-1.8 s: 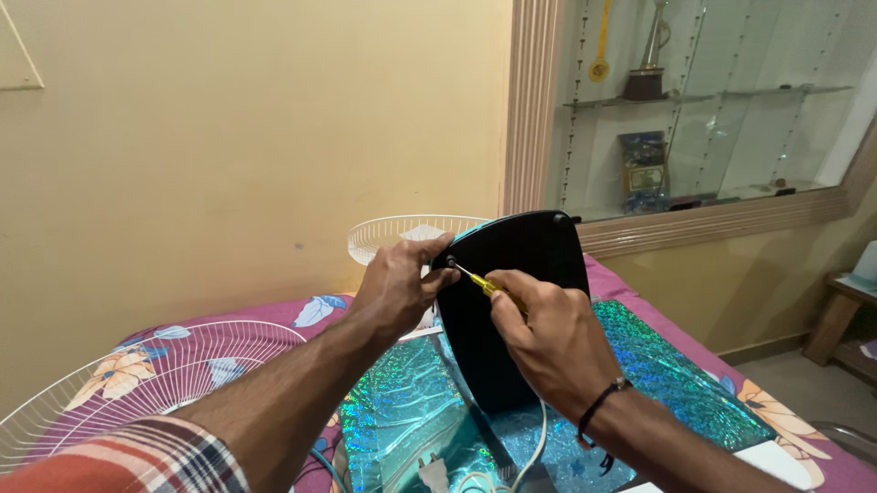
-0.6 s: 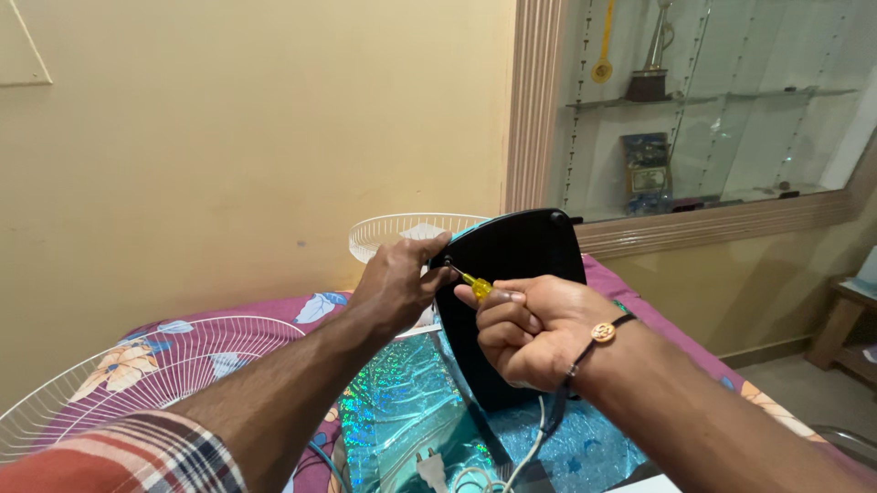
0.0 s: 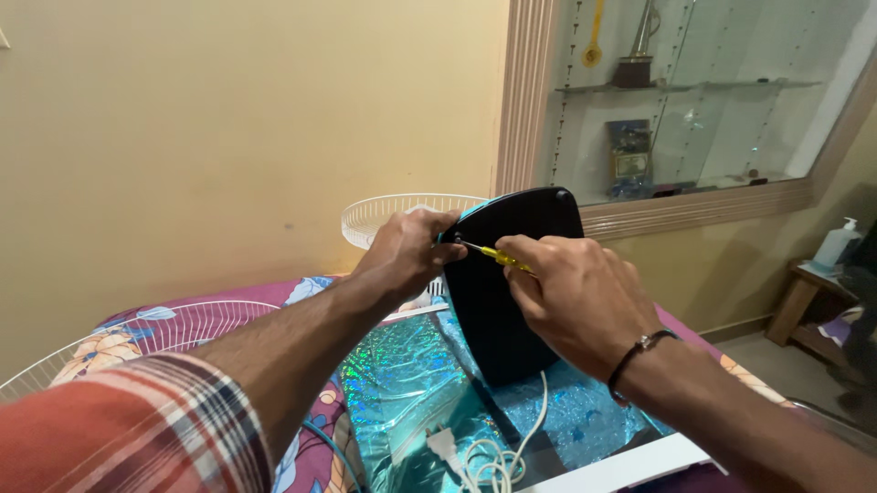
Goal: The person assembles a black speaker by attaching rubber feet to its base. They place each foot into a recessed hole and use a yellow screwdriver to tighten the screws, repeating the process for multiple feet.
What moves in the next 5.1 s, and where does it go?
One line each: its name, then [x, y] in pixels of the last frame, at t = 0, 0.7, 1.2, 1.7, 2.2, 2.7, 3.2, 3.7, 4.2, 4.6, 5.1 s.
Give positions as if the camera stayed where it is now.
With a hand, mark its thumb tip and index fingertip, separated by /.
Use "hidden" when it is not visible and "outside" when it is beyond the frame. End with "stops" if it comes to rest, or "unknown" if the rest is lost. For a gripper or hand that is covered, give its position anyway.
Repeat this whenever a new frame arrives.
yellow screwdriver: [497, 256] [492, 255] [498, 257] [511, 261] [503, 260] [501, 255] [498, 246] [495, 256] [498, 260] [526, 249] [511, 258]
right hand: [511, 268]/[503, 242] [504, 261]/[506, 251] [501, 254]/[492, 252] [524, 261]/[507, 282] [513, 276]/[511, 251] [517, 264]/[509, 250] [517, 253]/[527, 260] [499, 247]/[504, 266] [505, 263]/[496, 259] [530, 258]/[520, 233] [520, 271]/[503, 241]

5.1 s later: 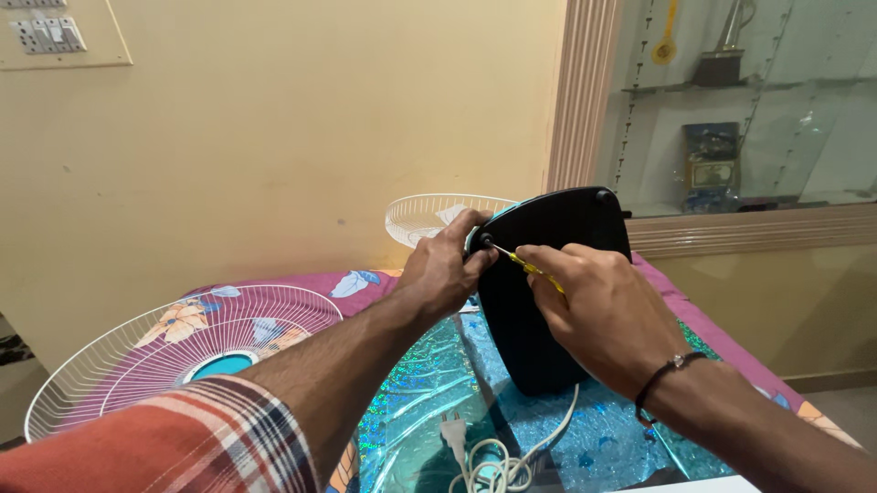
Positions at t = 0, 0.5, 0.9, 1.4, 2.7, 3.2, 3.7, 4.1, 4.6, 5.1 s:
yellow screwdriver: [528, 266] [516, 257] [503, 261] [514, 274] [515, 263] [508, 263] [512, 270] [586, 261] [541, 242] [482, 259]
table fan body with black base: [551, 286] [552, 286] [549, 287] [550, 287] [555, 290] [552, 287] [553, 286] [550, 283] [525, 296] [525, 293]
left hand: [494, 254]/[488, 223] [493, 256]/[489, 223] [486, 259]/[482, 228] [486, 257]/[485, 224] [492, 259]/[490, 227] [491, 285]/[479, 232] [509, 273]/[483, 230] [513, 266]/[487, 222] [484, 267]/[477, 220] [485, 271]/[484, 219]
right hand: [534, 281]/[521, 248] [531, 268]/[519, 257] [506, 268]/[500, 287] [525, 271]/[501, 274] [525, 273]/[516, 261] [519, 270]/[517, 284] [523, 262]/[505, 269] [589, 272]/[587, 279] [540, 254]/[536, 226] [496, 271]/[491, 256]

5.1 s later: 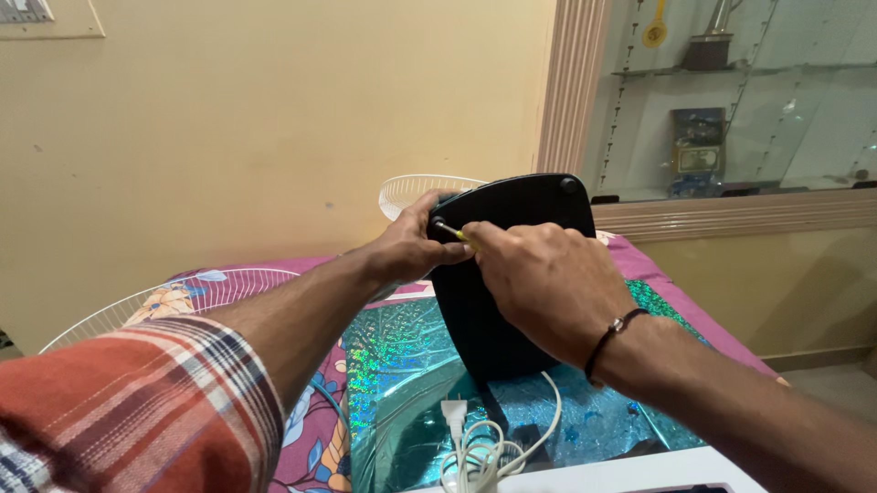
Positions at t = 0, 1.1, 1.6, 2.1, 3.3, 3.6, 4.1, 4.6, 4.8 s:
yellow screwdriver: [467, 238] [470, 237] [469, 241] [475, 241] [463, 240] [464, 250] [458, 259] [485, 253] [485, 245]
left hand: [472, 252]/[471, 200] [474, 252]/[469, 201] [472, 253]/[469, 199] [475, 250]/[466, 202] [476, 255]/[467, 205] [468, 257]/[464, 212] [463, 266]/[469, 211] [469, 235]/[465, 196] [469, 234]/[468, 196]
right hand: [480, 249]/[477, 235] [493, 253]/[475, 231] [493, 259]/[465, 226] [492, 248]/[479, 233] [477, 260]/[483, 261] [465, 247]/[462, 263] [465, 248]/[465, 260] [486, 254]/[488, 235] [489, 260]/[494, 244]

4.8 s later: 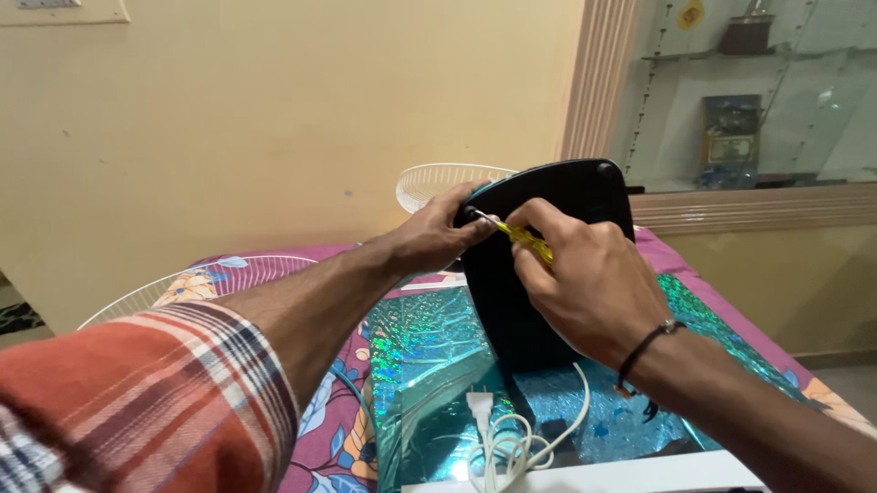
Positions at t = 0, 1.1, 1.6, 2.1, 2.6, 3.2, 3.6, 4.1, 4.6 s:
yellow screwdriver: [517, 234] [501, 224] [507, 228] [516, 241] [515, 233] [512, 231] [507, 230] [512, 236] [522, 232]
left hand: [497, 222]/[495, 183] [494, 224]/[489, 192] [494, 221]/[486, 186] [497, 220]/[491, 194] [498, 222]/[490, 201] [499, 221]/[493, 195] [500, 222]/[491, 188] [496, 224]/[484, 190] [503, 221]/[492, 185]
right hand: [521, 249]/[525, 233] [522, 240]/[506, 225] [520, 231]/[522, 245] [532, 238]/[516, 257] [529, 250]/[514, 220] [530, 245]/[518, 223] [519, 239]/[521, 242] [523, 223]/[508, 241] [536, 234]/[524, 252]

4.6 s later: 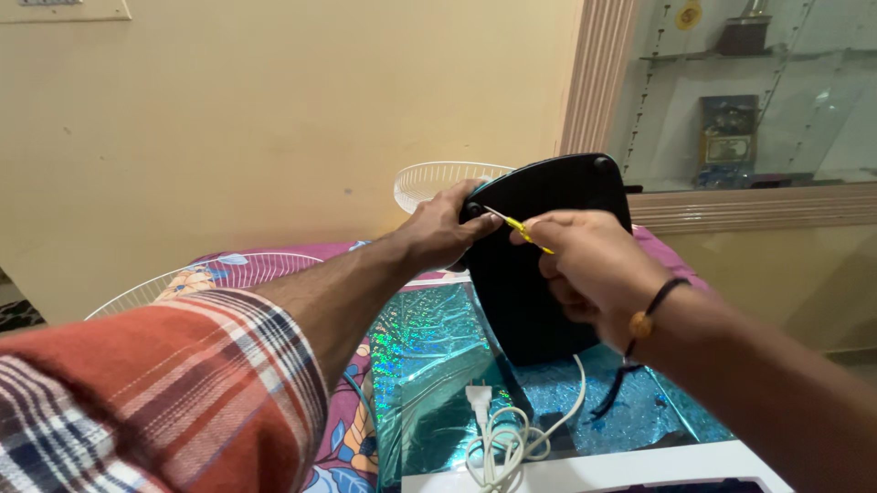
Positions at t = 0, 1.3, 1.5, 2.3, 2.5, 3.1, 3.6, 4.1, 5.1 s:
yellow screwdriver: [521, 229] [511, 229] [511, 234] [514, 229] [530, 217] [524, 227] [512, 219] [508, 211] [516, 233]
left hand: [502, 218]/[491, 182] [507, 217]/[494, 187] [509, 213]/[493, 184] [502, 218]/[498, 193] [507, 217]/[498, 204] [508, 216]/[497, 208] [507, 216]/[498, 201] stops
right hand: [534, 230]/[522, 248] [524, 222]/[513, 238] [520, 226]/[508, 240] [526, 224]/[505, 228] [542, 218]/[525, 236] [532, 234]/[524, 221] [532, 230]/[526, 226] [525, 212]/[522, 228] [529, 223]/[507, 231]

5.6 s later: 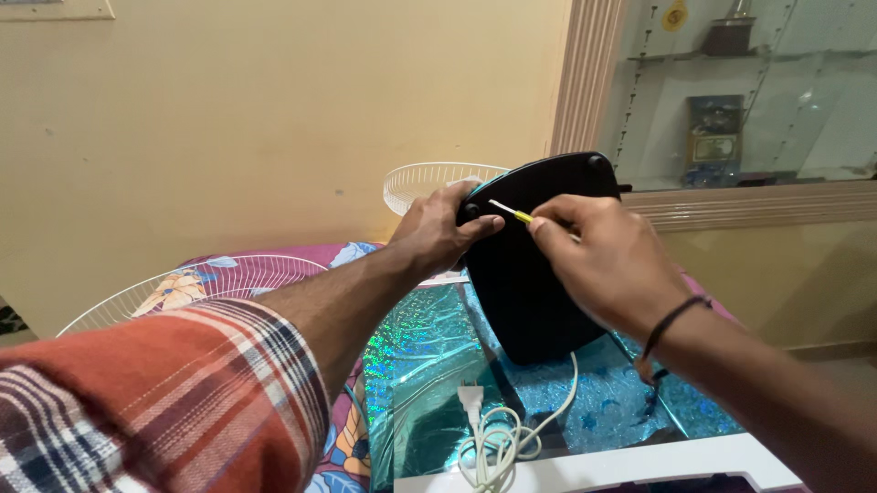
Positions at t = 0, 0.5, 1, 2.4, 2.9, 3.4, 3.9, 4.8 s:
yellow screwdriver: [528, 219] [516, 228] [511, 224] [507, 234] [512, 238] [589, 278] [625, 316] [707, 390]
left hand: [506, 220]/[491, 194] [498, 222]/[487, 205] [500, 221]/[489, 204] [500, 218]/[486, 200] [511, 220]/[487, 205] [483, 229]/[467, 195] [478, 218]/[463, 199] [494, 372]/[484, 340]
right hand: [532, 218]/[534, 216] [519, 239]/[518, 220] [520, 230]/[510, 221] [507, 221]/[498, 231] [518, 231]/[505, 234] [603, 267]/[571, 280] [635, 306]/[604, 317] [707, 413]/[704, 417]

